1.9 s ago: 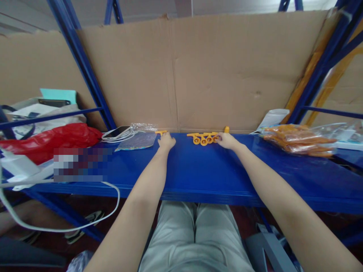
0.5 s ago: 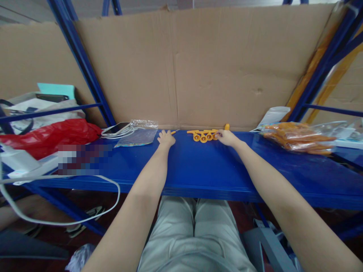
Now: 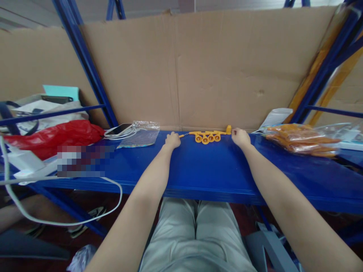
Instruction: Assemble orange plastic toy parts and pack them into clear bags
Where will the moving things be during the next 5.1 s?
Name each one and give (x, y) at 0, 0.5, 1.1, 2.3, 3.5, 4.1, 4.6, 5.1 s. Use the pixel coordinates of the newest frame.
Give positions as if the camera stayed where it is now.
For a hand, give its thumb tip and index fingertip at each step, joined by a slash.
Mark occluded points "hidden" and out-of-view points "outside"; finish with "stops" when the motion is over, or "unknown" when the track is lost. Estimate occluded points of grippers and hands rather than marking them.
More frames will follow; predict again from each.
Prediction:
orange T-handle plunger with rod: (180, 136) (184, 138) (183, 138) (189, 134) stops
orange flared toy barrel: (229, 130) (228, 129) (237, 124) (218, 134) (209, 135) stops
left hand: (177, 138)/(178, 139) (180, 140)/(181, 140) (181, 140)/(178, 137) (191, 138)/(191, 133) (193, 139)/(195, 134) stops
right hand: (234, 132)/(231, 134) (228, 135)/(226, 130) (232, 127)/(232, 125) (220, 136)/(214, 132) (215, 136)/(209, 131) (212, 137)/(210, 127) (210, 130)/(212, 133) (209, 135)/(212, 135)

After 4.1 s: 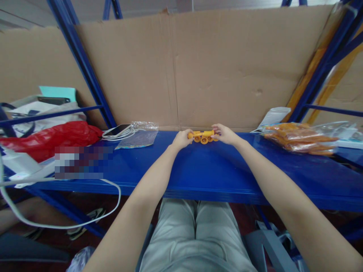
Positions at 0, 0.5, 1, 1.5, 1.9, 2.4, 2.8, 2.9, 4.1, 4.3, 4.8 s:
orange flared toy barrel: (208, 134) (207, 134) (206, 135) (206, 134) (205, 135) (206, 135) (206, 135) (206, 135) (206, 134) (206, 134) (196, 135)
left hand: (192, 139)/(193, 135) (193, 139)/(194, 134) (192, 139)/(192, 135) (191, 141)/(192, 135) (193, 142)/(194, 136) (192, 142)/(193, 136) (192, 142)/(193, 136) (192, 142)/(193, 136) (194, 140)/(195, 135) (193, 140)/(195, 135) (184, 138)/(189, 134)
right hand: (211, 136)/(209, 127) (209, 130)/(211, 132) (208, 135)/(211, 135) (207, 136)/(210, 132) (208, 132)/(212, 138) (206, 137)/(208, 136) (208, 130)/(211, 140) (209, 129)/(210, 141) (210, 130)/(211, 139) (210, 136)/(209, 132) (219, 133)/(218, 132)

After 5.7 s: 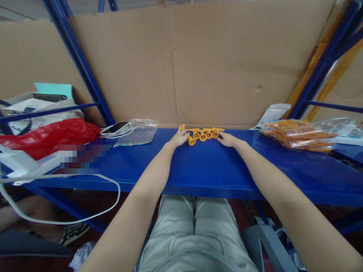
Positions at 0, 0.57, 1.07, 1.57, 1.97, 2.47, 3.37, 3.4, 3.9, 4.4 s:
orange T-handle plunger with rod: (184, 128) (188, 130) (190, 131) (188, 131) (194, 131) (198, 131) (202, 131) stops
orange flared toy barrel: (191, 140) (193, 138) (190, 136) (193, 136) (199, 135) (206, 135) (211, 135) stops
assembled orange plastic toy: (196, 134) (196, 134) (196, 134) (198, 133) (204, 133) (209, 132) stops
assembled orange plastic toy: (203, 135) (203, 135) (203, 135) (205, 136) (211, 137) (216, 136) (221, 137) stops
assembled orange plastic toy: (209, 134) (209, 134) (209, 134) (213, 134) (217, 134) (221, 134) stops
assembled orange plastic toy: (215, 133) (215, 133) (215, 133) (219, 133) (223, 133) (228, 132) (232, 131) stops
clear plastic bag with colorful header: (137, 133) (137, 133) (137, 133) (137, 133) (137, 133) (137, 133) (137, 133) (137, 133) (144, 132) (150, 132)
left hand: (187, 133)/(188, 130) (190, 132)/(189, 134) (190, 134)/(190, 132) (196, 137)/(196, 133) (203, 135)/(202, 133) (210, 134)/(210, 134) (213, 134)/(212, 132) (212, 133)/(211, 131) unknown

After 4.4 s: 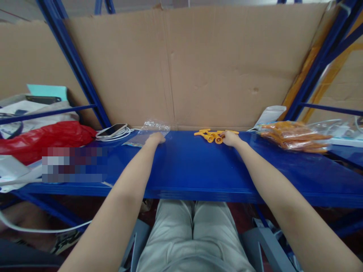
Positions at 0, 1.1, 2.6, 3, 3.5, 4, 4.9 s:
orange T-handle plunger with rod: (200, 134) (200, 134) (192, 128) (193, 141) (194, 140) (192, 140) hidden
orange flared toy barrel: (209, 138) (210, 138) (206, 130) (208, 137) (207, 137) (201, 138) (199, 139)
clear plastic bag with colorful header: (147, 134) (181, 144) (166, 142) (166, 143) (165, 141) (167, 140) (170, 140)
left hand: (163, 141)/(160, 139) (184, 141)/(183, 138) (186, 142)/(182, 139) (192, 145)/(183, 143) (191, 144)/(185, 143) (189, 141)/(189, 142) (192, 139)/(192, 140)
right hand: (223, 139)/(218, 137) (216, 133)/(211, 133) (208, 133)/(205, 127) (208, 140)/(204, 137) (207, 139)/(203, 136) (199, 140)/(196, 137) (195, 143)/(195, 142)

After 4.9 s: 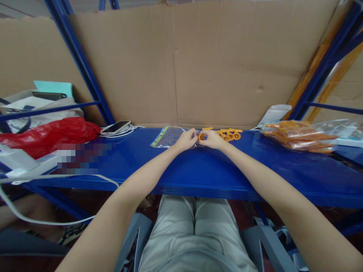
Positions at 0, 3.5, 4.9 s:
orange flared toy barrel: (202, 137) (181, 141) (179, 145)
clear plastic bag with colorful header: (173, 138) (186, 136) (182, 137)
left hand: (195, 137)/(195, 138) (164, 127)/(164, 123) (181, 129)/(181, 126)
right hand: (198, 141)/(198, 140) (179, 142)/(178, 139) (180, 145)/(181, 142)

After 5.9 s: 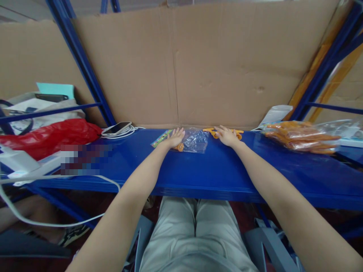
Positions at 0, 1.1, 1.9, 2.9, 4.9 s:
assembled orange plastic toy: (214, 132) (208, 134) (196, 140) (195, 142) (186, 137)
left hand: (184, 131)/(183, 128) (184, 131)/(183, 129) (184, 131)/(183, 128) (184, 131)/(183, 128) (169, 131)/(168, 125)
right hand: (216, 134)/(214, 129) (213, 128)/(212, 126) (197, 141)/(196, 137) (199, 146)/(193, 135) (195, 140)/(192, 135)

